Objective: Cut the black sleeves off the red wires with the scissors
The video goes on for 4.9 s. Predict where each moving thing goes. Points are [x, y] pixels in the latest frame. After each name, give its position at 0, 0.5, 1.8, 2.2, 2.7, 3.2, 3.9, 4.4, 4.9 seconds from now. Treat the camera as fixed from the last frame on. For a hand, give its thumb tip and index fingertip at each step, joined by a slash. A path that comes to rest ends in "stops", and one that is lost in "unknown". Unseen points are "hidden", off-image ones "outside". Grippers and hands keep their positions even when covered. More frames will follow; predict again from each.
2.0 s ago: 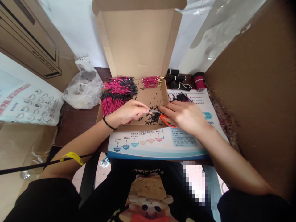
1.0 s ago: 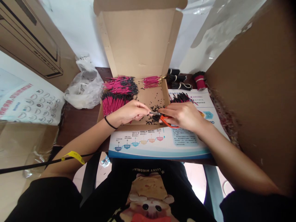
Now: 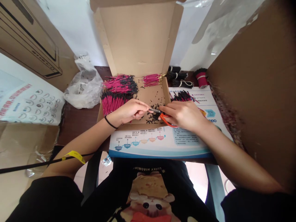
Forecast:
orange-handled scissors: [164, 116] [164, 116] [165, 104] [162, 105] [165, 96] stops
red wire with black sleeve: [150, 110] [150, 110] [151, 105] [152, 106] [152, 105] [154, 106] stops
left hand: [148, 110]/[152, 112] [149, 111]/[152, 113] [151, 105]/[150, 108] [153, 107]/[151, 108] [154, 108]/[152, 109] [155, 109]/[153, 110] [154, 107]/[153, 108] [154, 105]/[149, 106] [154, 111]/[155, 111]
right hand: [163, 114]/[162, 111] [163, 114]/[162, 111] [167, 104]/[165, 89] [164, 103]/[155, 98] [155, 105]/[152, 105] [155, 106]/[152, 105] [156, 107]/[154, 106] [155, 105]/[153, 106] [156, 108]/[153, 107]

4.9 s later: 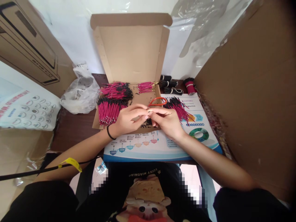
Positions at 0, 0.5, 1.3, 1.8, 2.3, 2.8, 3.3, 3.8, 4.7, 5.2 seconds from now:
orange-handled scissors: [156, 102] [156, 102] [156, 102] [155, 107] [159, 109] stops
red wire with black sleeve: [148, 112] [147, 115] [143, 108] [143, 90] [154, 84] hidden hidden hidden hidden hidden
red wire with black sleeve: hidden hidden hidden hidden hidden hidden hidden hidden [137, 107] [146, 114]
left hand: [147, 116]/[148, 116] [148, 124]/[148, 128] [139, 109]/[142, 108] [140, 89]/[141, 90] [152, 83]/[155, 83] [136, 94]/[137, 98] [132, 107]/[129, 109] [131, 107]/[128, 110] [136, 99]/[135, 101] [146, 106]/[143, 107]
right hand: [148, 114]/[146, 112] [147, 114]/[146, 114] [150, 115]/[152, 117] [155, 111]/[151, 107] [162, 111]/[155, 103] [159, 112]/[158, 108] [157, 113]/[158, 109] [158, 113]/[157, 109] [159, 110]/[159, 106] [157, 111]/[152, 103]

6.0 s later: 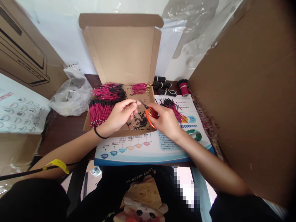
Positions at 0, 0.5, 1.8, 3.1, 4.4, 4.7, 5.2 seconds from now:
orange-handled scissors: [149, 112] [148, 114] [149, 116] [150, 118] [169, 106] [171, 107] [162, 111]
red wire with black sleeve: [134, 113] [136, 108] [137, 109] [141, 113] [161, 105] [168, 105] hidden
left hand: [136, 104]/[140, 104] [136, 105]/[139, 107] [138, 108]/[140, 111] [141, 108]/[138, 110] [131, 101]/[130, 102] [128, 99]/[130, 102] [130, 104]/[130, 108]
right hand: [150, 114]/[145, 107] [146, 116]/[145, 109] [144, 117]/[146, 114] [144, 118]/[145, 113] [160, 110]/[161, 105] [172, 105]/[169, 102] [163, 107]/[161, 105]

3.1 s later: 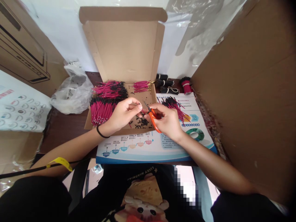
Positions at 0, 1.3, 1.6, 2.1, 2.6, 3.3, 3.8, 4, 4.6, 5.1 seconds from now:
orange-handled scissors: [153, 116] [172, 104] [174, 105] [164, 109] [155, 114] [149, 119] [152, 116] [151, 116] [157, 113] [154, 113]
red wire with black sleeve: [143, 111] [164, 103] [170, 103] hidden hidden hidden hidden hidden hidden hidden
red wire with black sleeve: hidden [128, 121] [128, 121] [128, 121] [130, 119] [141, 112] [144, 115] [144, 111] [139, 115] [138, 116]
left hand: [143, 106]/[140, 108] [133, 99]/[132, 100] [130, 97]/[132, 100] [132, 102]/[132, 106] [125, 110]/[123, 113] [138, 107]/[139, 108] [145, 109]/[147, 109] [146, 110]/[147, 110] [142, 105]/[143, 110] [142, 106]/[143, 111]
right hand: [146, 116]/[147, 112] [163, 109]/[164, 103] [175, 103]/[172, 100] [165, 106]/[163, 103] [155, 113]/[154, 113] [146, 118]/[143, 114] [146, 118]/[146, 106] [145, 119]/[145, 107] [152, 110]/[153, 94] [149, 112]/[149, 105]

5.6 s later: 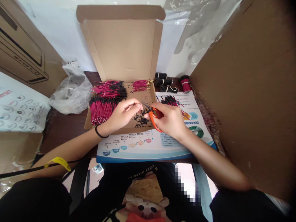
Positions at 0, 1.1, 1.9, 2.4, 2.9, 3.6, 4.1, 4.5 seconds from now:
orange-handled scissors: [153, 114] [151, 116] [156, 110] [153, 114] [153, 112] [151, 113] [159, 110] [152, 114]
red wire with black sleeve: [140, 109] [140, 108] [142, 116] [146, 107] [148, 109] [145, 111] [140, 110] [138, 118]
left hand: [141, 106]/[142, 111] [142, 106]/[142, 113] [140, 102]/[139, 106] [143, 104]/[144, 106] [139, 106]/[141, 97] [146, 109]/[144, 111] [142, 106]/[145, 108] [143, 105]/[146, 108]
right hand: [146, 114]/[150, 113] [145, 116]/[146, 110] [147, 111]/[147, 105] [143, 120]/[144, 108] [144, 117]/[144, 102] [140, 120]/[142, 105] [148, 110]/[150, 106] [145, 114]/[151, 118]

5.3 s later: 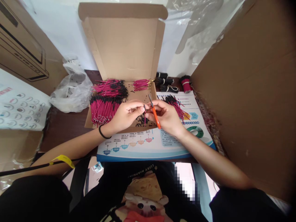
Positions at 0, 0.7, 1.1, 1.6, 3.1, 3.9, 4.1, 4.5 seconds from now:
orange-handled scissors: [154, 112] [167, 106] [161, 106] [157, 108] [153, 112] [155, 111] [153, 114] [151, 114]
red wire with black sleeve: [145, 116] [166, 107] hidden hidden hidden hidden hidden hidden
red wire with black sleeve: hidden [125, 114] [125, 114] [125, 113] [145, 111] [140, 103] stops
left hand: [147, 108]/[149, 109] [128, 95]/[132, 97] [123, 96]/[126, 97] [124, 100]/[123, 102] [147, 108]/[146, 108] [143, 105]/[143, 105] stops
right hand: [143, 118]/[146, 107] [168, 105]/[167, 105] [163, 105]/[162, 103] [160, 109]/[156, 105] [143, 117]/[147, 108] [149, 112]/[150, 103] [149, 113]/[150, 106] [148, 112]/[150, 109]

